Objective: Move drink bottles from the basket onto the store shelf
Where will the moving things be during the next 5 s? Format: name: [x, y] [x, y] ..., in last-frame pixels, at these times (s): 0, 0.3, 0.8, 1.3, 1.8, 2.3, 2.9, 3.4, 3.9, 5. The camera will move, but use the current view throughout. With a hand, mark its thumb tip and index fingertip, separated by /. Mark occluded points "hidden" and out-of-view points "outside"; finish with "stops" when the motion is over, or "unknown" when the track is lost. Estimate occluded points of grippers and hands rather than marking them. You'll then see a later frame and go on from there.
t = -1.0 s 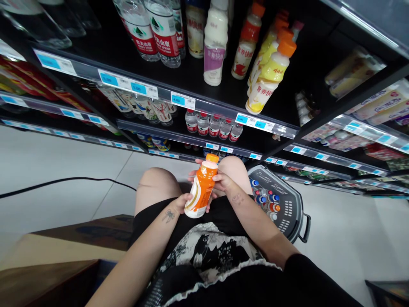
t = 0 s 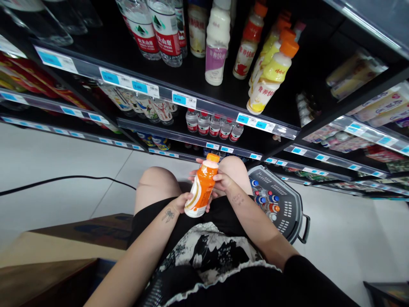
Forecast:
orange and white drink bottle: [202, 187] [202, 187] [202, 186] [202, 173] [202, 170] [203, 171] [196, 180] [226, 132] [237, 72] [239, 62]
left hand: [193, 196]/[210, 199] [194, 195]/[210, 198] [192, 195]/[210, 198] [210, 185]/[207, 181] [212, 191]/[204, 174] [211, 190]/[204, 175] [176, 191]/[173, 179] [150, 176]/[139, 172] [148, 174]/[139, 171] [145, 176]/[136, 172]

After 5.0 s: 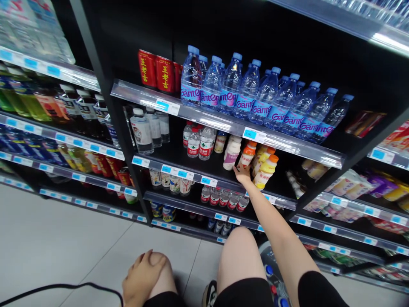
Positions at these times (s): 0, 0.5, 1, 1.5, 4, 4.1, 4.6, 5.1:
blue and white drink bottle: [273, 271] [273, 271] [273, 271] [273, 271] [273, 271] [273, 271] [268, 268] [287, 279]
left hand: [162, 255]/[152, 250] [161, 254]/[152, 250] [162, 253]/[152, 250] [161, 253]/[152, 250] [188, 295]/[184, 292] [196, 304]/[194, 301] [209, 300]/[209, 292] [213, 301]/[210, 295]
right hand: [235, 167]/[238, 167] [237, 165]/[239, 160] [238, 169]/[242, 160] [237, 168]/[242, 158] [288, 286]/[295, 287] [288, 279]/[294, 279] [270, 266]/[272, 266] [285, 270]/[290, 272]

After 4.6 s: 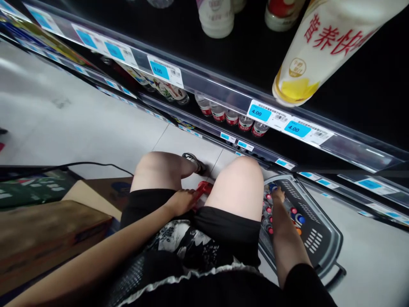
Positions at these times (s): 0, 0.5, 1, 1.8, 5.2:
blue and white drink bottle: [273, 189] [285, 210] [306, 252] hidden [181, 203]
left hand: [195, 202]/[200, 194] [198, 204]/[200, 197] [203, 215]/[204, 208] [193, 218]/[197, 212] [164, 194]/[179, 182]
right hand: [275, 190]/[278, 189] [287, 204]/[292, 205] [329, 256]/[343, 252] unknown

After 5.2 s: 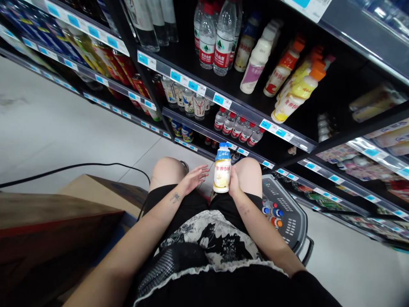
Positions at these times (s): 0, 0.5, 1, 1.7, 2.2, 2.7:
blue and white drink bottle: [222, 169] [218, 170] [215, 166] stops
left hand: [203, 170]/[208, 166] [214, 176]/[218, 173] [210, 172]/[215, 171] stops

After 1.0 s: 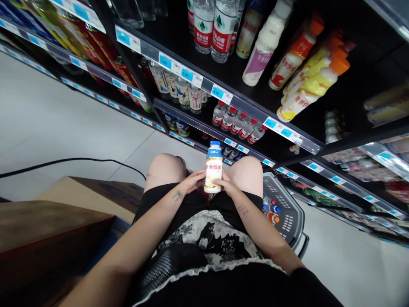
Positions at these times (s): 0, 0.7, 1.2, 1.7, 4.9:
blue and white drink bottle: [213, 168] [213, 168] [213, 168] [214, 168] [253, 191]
left hand: [208, 175]/[213, 172] [207, 174]/[213, 171] [208, 174]/[213, 171] [210, 176]/[214, 171] [228, 185]/[234, 182]
right hand: [211, 181]/[213, 166] [210, 188]/[211, 166] [215, 172]/[209, 166] unknown

